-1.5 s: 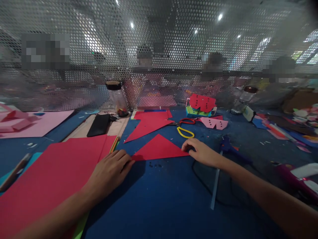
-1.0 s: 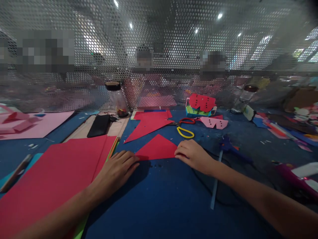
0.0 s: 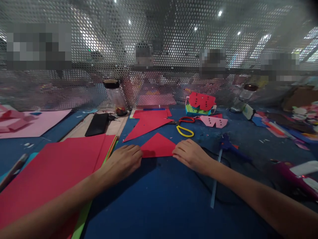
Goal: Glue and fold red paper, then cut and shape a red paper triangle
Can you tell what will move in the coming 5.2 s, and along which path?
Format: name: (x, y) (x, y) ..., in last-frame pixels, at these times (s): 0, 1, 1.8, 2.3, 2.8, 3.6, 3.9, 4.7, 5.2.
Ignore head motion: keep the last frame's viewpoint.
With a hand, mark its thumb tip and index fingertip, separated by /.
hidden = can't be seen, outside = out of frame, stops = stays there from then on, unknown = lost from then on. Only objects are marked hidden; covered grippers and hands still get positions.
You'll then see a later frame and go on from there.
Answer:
left hand: (141, 156)/(139, 160) (142, 157)/(141, 161) (142, 156)/(140, 158) (141, 156)/(137, 158) (141, 156)/(137, 158) (139, 157)/(134, 158) (138, 157)/(134, 158) (137, 158)/(132, 158) (136, 159)/(130, 159)
right hand: (175, 156)/(174, 154) (174, 157)/(175, 157) (174, 153)/(179, 155) (176, 151)/(182, 154) (177, 151)/(184, 153) (180, 153)/(187, 153) (181, 153)/(187, 152) (186, 152)/(187, 152) (187, 152)/(187, 152)

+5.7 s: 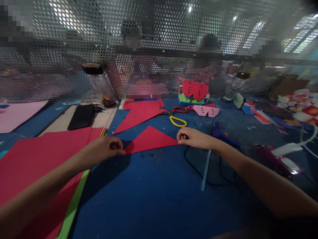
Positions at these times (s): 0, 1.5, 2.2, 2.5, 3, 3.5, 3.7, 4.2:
left hand: (126, 152)/(120, 152) (130, 151)/(132, 152) (142, 148)/(137, 151) (141, 148)/(138, 150) (141, 147)/(137, 150) (142, 147)/(136, 150) (142, 147)/(136, 150) (142, 148)/(139, 149)
right hand: (180, 142)/(179, 142) (179, 142)/(179, 142) (179, 142)/(179, 142) (171, 144)/(172, 144) (162, 144)/(167, 145) stops

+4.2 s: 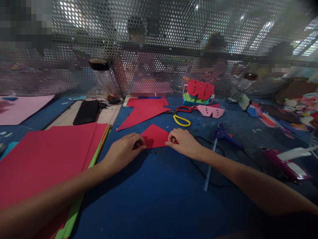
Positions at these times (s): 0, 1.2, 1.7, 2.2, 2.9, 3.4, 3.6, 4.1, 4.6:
left hand: (145, 145)/(142, 146) (154, 154)/(159, 147) (155, 155)/(160, 147) (153, 155)/(157, 147) (150, 157)/(153, 149) (150, 157)/(153, 149) (150, 157)/(152, 149) (145, 158)/(147, 150) (137, 158)/(139, 150)
right hand: (166, 143)/(171, 143) (163, 144)/(169, 142) (170, 143)/(171, 142) (178, 142)/(177, 142) (184, 142)/(182, 142) stops

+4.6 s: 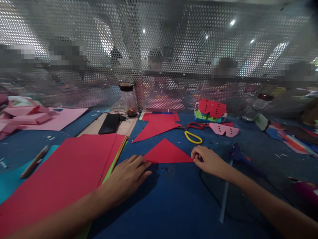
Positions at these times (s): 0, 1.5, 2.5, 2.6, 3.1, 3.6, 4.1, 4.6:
left hand: (150, 172)/(152, 164) (140, 165)/(139, 166) (152, 162)/(150, 166) (153, 161)/(151, 165) (152, 160)/(152, 164) (151, 157)/(151, 160) (150, 157)/(148, 159) (146, 158)/(144, 158)
right hand: (198, 160)/(194, 159) (182, 162)/(182, 162) (181, 161)/(181, 161) (181, 161)/(180, 161) (181, 161)/(181, 161) (180, 157)/(184, 160) stops

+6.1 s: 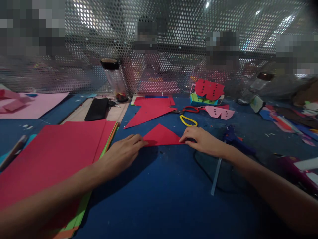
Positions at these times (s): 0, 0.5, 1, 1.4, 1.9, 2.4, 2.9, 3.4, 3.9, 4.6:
left hand: (138, 147)/(147, 146) (143, 150)/(152, 146) (146, 146)/(150, 147) (147, 146)/(149, 148) (145, 142)/(145, 144) (142, 141)/(145, 144) (139, 145)/(144, 147) (145, 148)/(150, 148) (151, 152)/(155, 145) (154, 156)/(157, 145)
right hand: (187, 141)/(180, 143) (181, 145)/(181, 146) (179, 144)/(178, 143) (179, 144)/(180, 146) (179, 141)/(179, 141) (181, 141)/(179, 141) (181, 141)/(179, 142) (181, 144)/(179, 145) (174, 148)/(170, 144) (173, 150)/(169, 145)

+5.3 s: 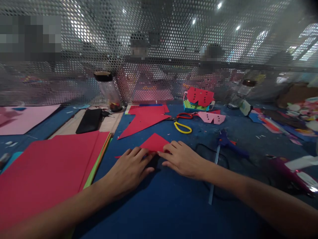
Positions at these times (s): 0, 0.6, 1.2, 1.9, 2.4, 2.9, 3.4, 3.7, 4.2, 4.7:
red paper triangle: (155, 144) (155, 144) (155, 146) (155, 146) (153, 147) (155, 146) (155, 146) (155, 147) (157, 141) (154, 133)
left hand: (153, 168)/(155, 156) (150, 167)/(151, 155) (143, 168)/(144, 156) (135, 165)/(135, 157) (133, 165)/(133, 157) (130, 165)/(133, 157) (130, 165)/(134, 157) (131, 163)/(132, 157) (134, 162)/(136, 161) (163, 143)/(162, 144)
right hand: (163, 164)/(159, 154) (167, 162)/(164, 155) (173, 157)/(173, 156) (176, 153)/(178, 156) (177, 152)/(180, 156) (178, 151)/(181, 155) (178, 149)/(180, 152) (173, 152)/(174, 152) (174, 148)/(176, 151) (175, 152)/(176, 153)

